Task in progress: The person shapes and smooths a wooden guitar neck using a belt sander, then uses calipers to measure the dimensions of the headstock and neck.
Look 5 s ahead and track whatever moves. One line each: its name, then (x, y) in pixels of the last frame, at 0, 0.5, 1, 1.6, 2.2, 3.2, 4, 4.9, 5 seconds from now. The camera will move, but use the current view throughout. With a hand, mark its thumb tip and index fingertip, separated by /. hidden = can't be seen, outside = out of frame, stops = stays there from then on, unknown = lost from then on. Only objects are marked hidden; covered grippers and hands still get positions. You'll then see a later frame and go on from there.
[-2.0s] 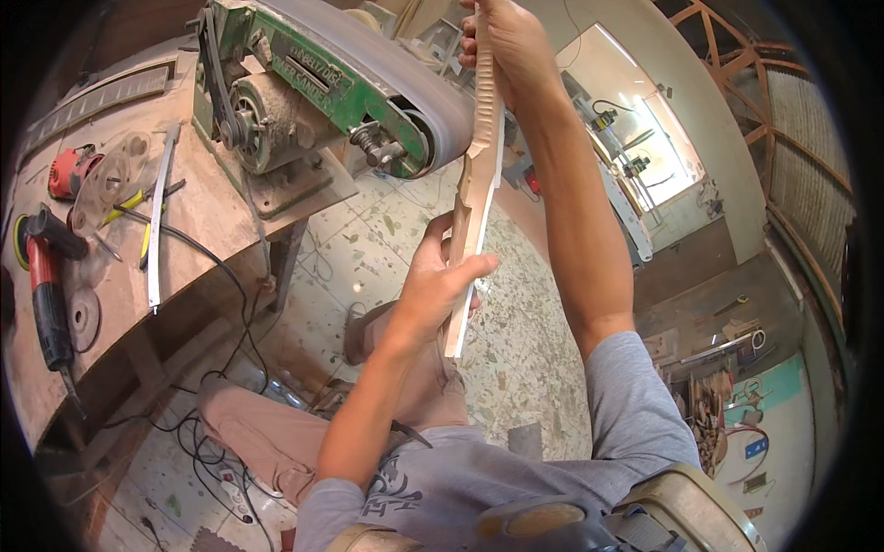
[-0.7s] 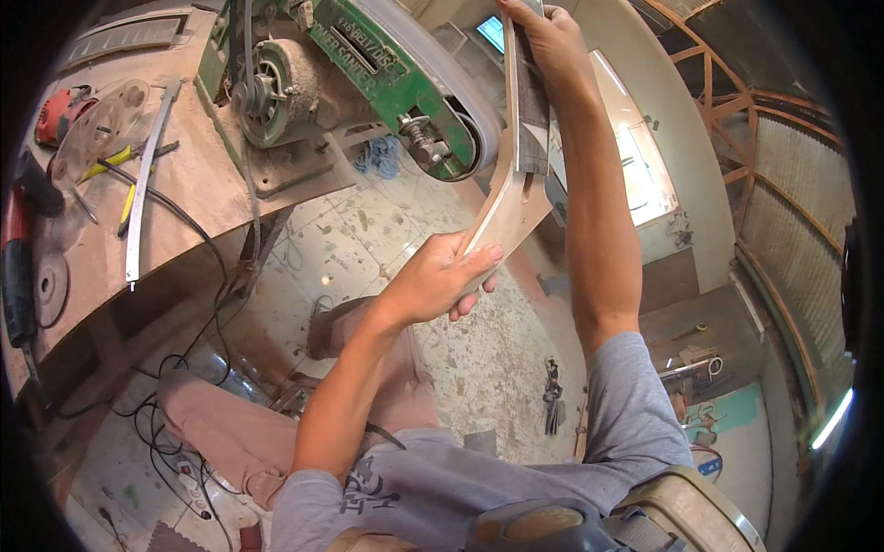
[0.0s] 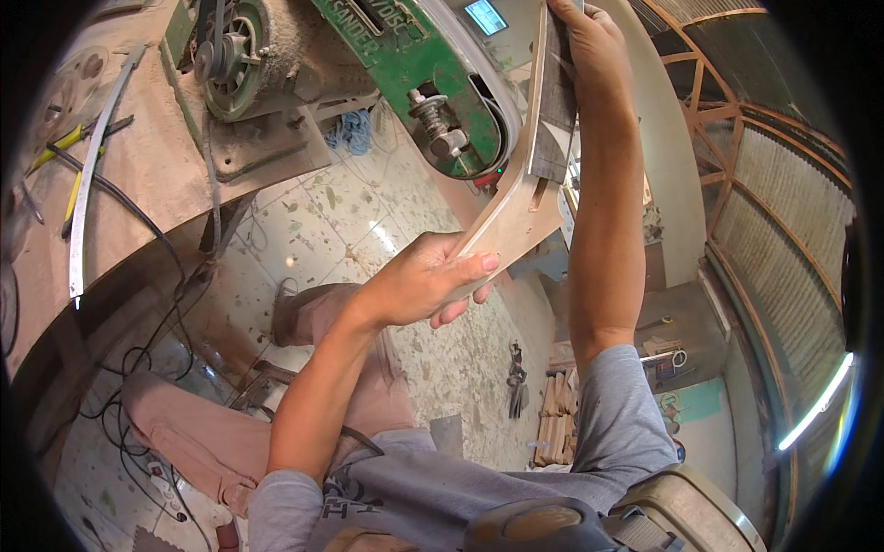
left hand: (497, 258)/(491, 278) (494, 262)/(491, 278) (490, 261)/(488, 284) (482, 261)/(481, 286) (491, 266)/(484, 287) (509, 281)/(493, 276) (511, 283)/(491, 281) (517, 283)/(498, 276) (518, 286)/(496, 273)
right hand: outside/(552, 3) outside/(553, 4) (562, 2)/(558, 8) (564, 6)/(564, 11) outside/(537, 3) outside/(533, 5) outside/(536, 16) outside/(528, 11) outside/(527, 10)

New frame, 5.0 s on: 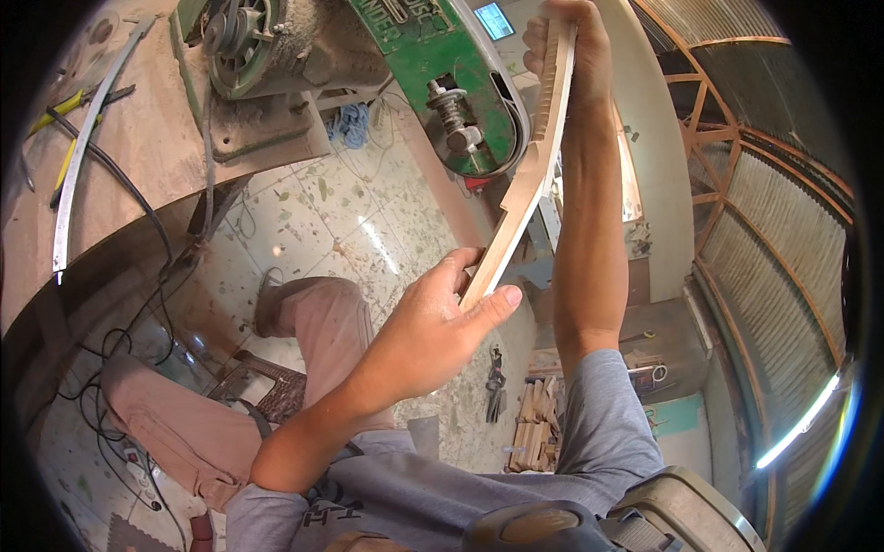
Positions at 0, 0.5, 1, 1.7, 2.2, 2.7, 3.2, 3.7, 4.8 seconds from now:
left hand: (515, 292)/(491, 277) (526, 298)/(489, 264) (515, 292)/(493, 271) (482, 272)/(486, 288) (467, 262)/(469, 290) (460, 255)/(477, 278) (510, 289)/(495, 268) (515, 293)/(481, 265) (493, 270)/(492, 269)
right hand: outside/(546, 16) (563, 2)/(549, 14) outside/(550, 19) outside/(555, 24) outside/(564, 16) outside/(576, 21) outside/(543, 12) outside/(552, 12) outside/(545, 18)

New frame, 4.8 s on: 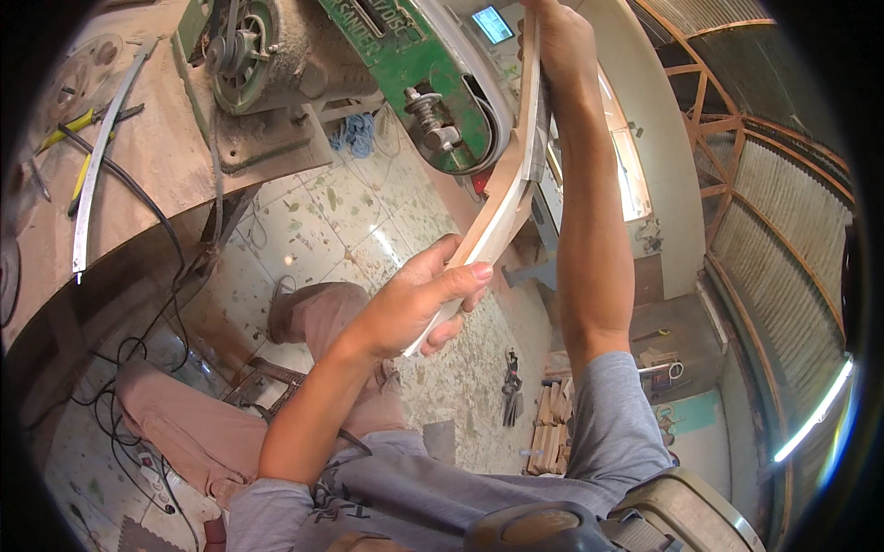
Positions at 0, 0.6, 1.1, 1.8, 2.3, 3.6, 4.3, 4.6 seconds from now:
wooden guitar neck: (532, 110) (530, 104) (523, 238) (457, 255) (434, 213) (451, 213) (470, 212) (476, 214)
left hand: (486, 264)/(489, 264) (435, 219)/(482, 246) (429, 285)/(430, 231) (364, 298)/(360, 270) (359, 284)/(353, 247) (383, 277)/(394, 245) (394, 289)/(421, 271) (386, 297)/(423, 281)
right hand: outside/(525, 18) (535, 5)/(577, 31) (500, 207)/(488, 224) (632, 187)/(590, 154) (610, 88)/(565, 69) (616, 55)/(588, 57) (637, 74)/(606, 73) (631, 78)/(614, 88)

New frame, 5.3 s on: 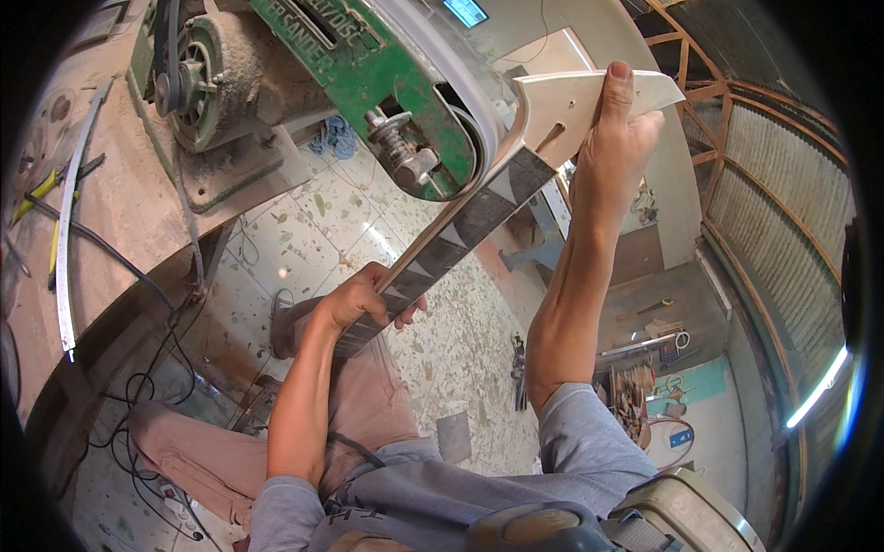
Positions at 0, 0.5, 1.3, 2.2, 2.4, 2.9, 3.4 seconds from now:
wooden guitar neck: (466, 229) (465, 228) (487, 223) (442, 221) stops
left hand: (378, 320)/(419, 298) (379, 323)/(424, 293) (392, 301)/(396, 270) (370, 279)/(374, 255) (375, 282)/(381, 256) (392, 282)/(397, 253) (390, 280)/(400, 252)
right hand: (618, 67)/(615, 94) (608, 66)/(621, 97) (678, 85)/(616, 55) (613, 41)/(563, 42) (613, 39)/(565, 41) (620, 30)/(581, 42) (650, 56)/(591, 52)

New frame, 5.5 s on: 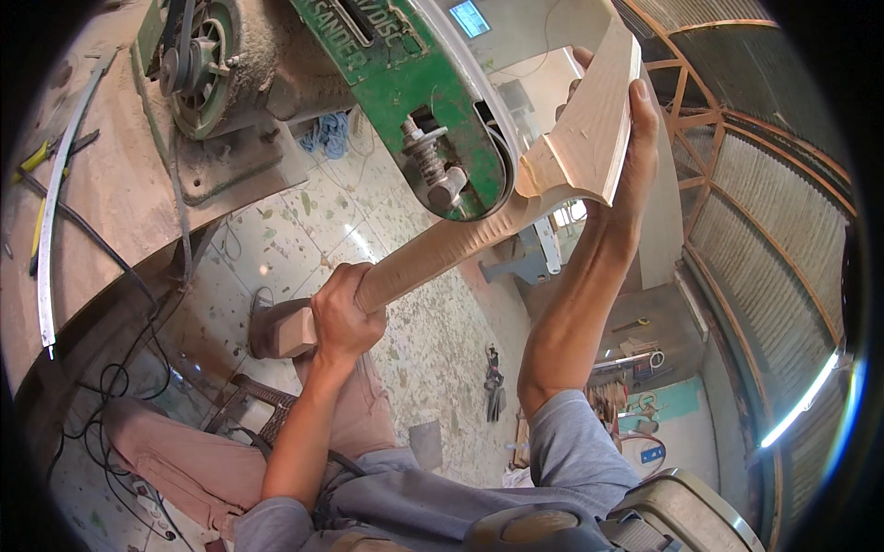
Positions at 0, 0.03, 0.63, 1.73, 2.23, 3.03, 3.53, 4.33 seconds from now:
wooden guitar neck: (449, 244) (448, 244) (453, 238) (472, 236) (465, 238) (559, 283) (558, 301) (596, 171)
left hand: (372, 294)/(373, 269) (372, 295)/(373, 269) (386, 299)/(394, 269) (398, 321)/(425, 301) (383, 333)/(421, 305) (496, 299)/(524, 268) (458, 321)/(453, 279) (475, 306)/(420, 271)
right hand: (640, 86)/(587, 60) (639, 86)/(586, 60) (652, 71)/(604, 62) (627, 67)/(616, 115) (598, 69)/(620, 122) (563, 273)/(550, 262) (537, 324)/(535, 297) (692, 148)/(650, 109)

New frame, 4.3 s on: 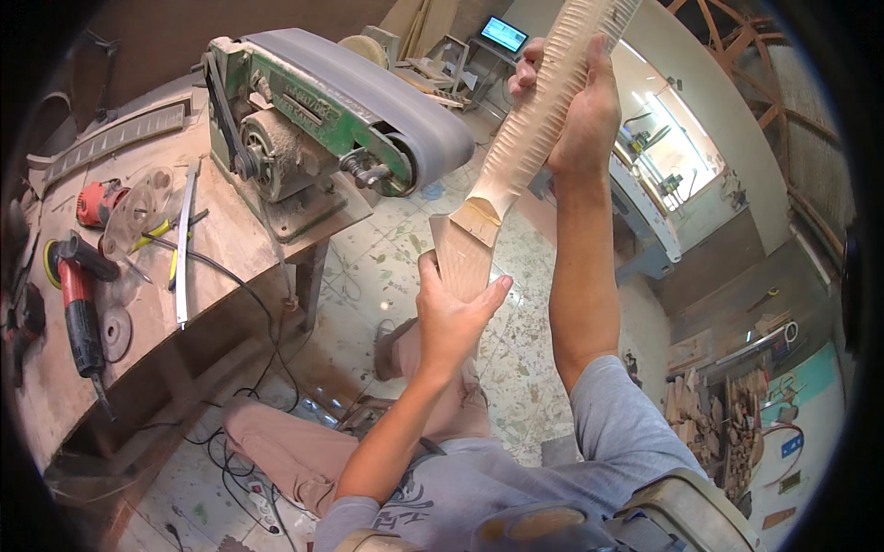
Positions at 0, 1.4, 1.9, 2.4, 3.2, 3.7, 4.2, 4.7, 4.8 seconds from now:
wooden guitar neck: (539, 117) (474, 116) (470, 113) (479, 112) (481, 117) (480, 112) (488, 112) (572, 145) (586, 152)
left hand: (503, 274)/(454, 257) (466, 272)/(461, 235) (468, 264)/(467, 269) (468, 264)/(467, 272) (457, 265)/(470, 271) (449, 262)/(469, 274) (443, 257)/(464, 277) (502, 279)/(466, 246) (510, 289)/(467, 247)
right hand: (605, 42)/(549, 38) outside/(465, 2) outside/(460, 1) (448, 5)/outside (441, 4)/outside (447, 7)/outside (460, 17)/outside (616, 86)/(588, 86) (646, 100)/(612, 93)

